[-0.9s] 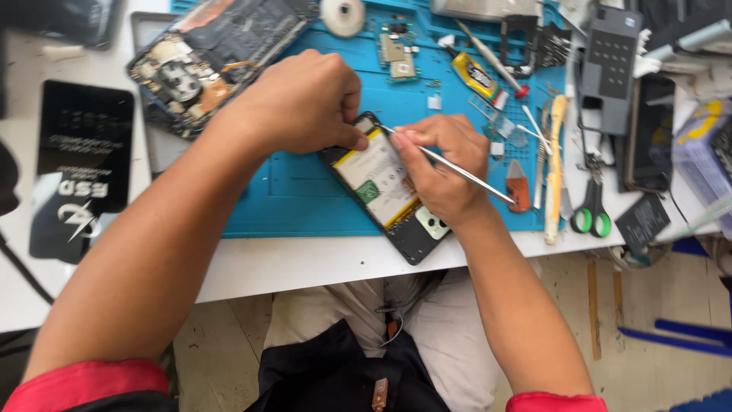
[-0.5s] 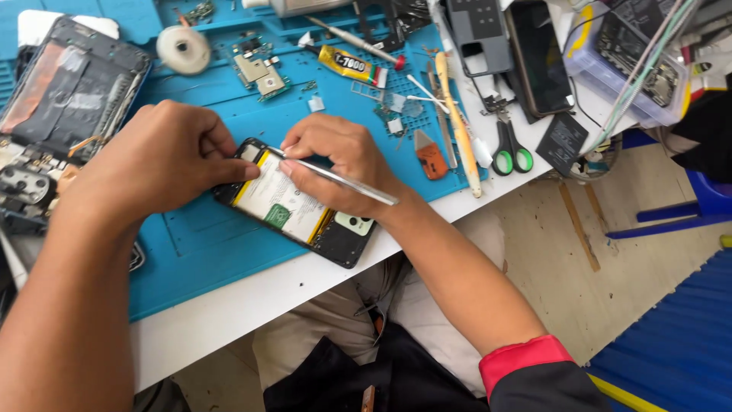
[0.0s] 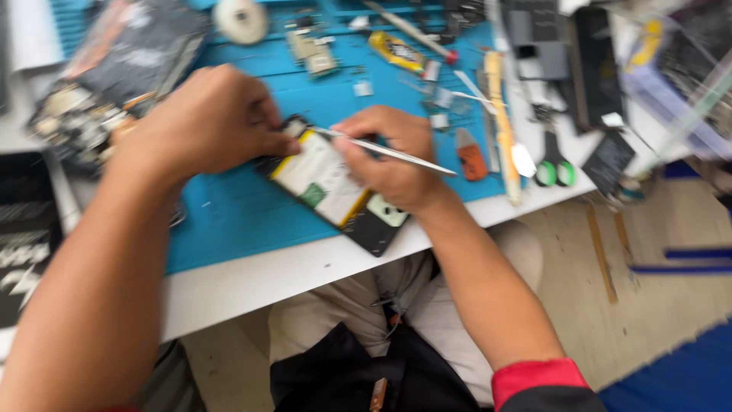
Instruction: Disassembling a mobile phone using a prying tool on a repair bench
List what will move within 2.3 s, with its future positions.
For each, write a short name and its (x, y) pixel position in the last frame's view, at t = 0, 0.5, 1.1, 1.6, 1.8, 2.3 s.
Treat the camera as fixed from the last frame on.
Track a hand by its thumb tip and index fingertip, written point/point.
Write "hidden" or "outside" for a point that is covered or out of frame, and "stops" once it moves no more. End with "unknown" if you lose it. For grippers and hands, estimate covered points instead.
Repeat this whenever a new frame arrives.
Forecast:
left hand: (293, 150)/(262, 141) (309, 156)/(266, 145) (321, 168)/(271, 133) stops

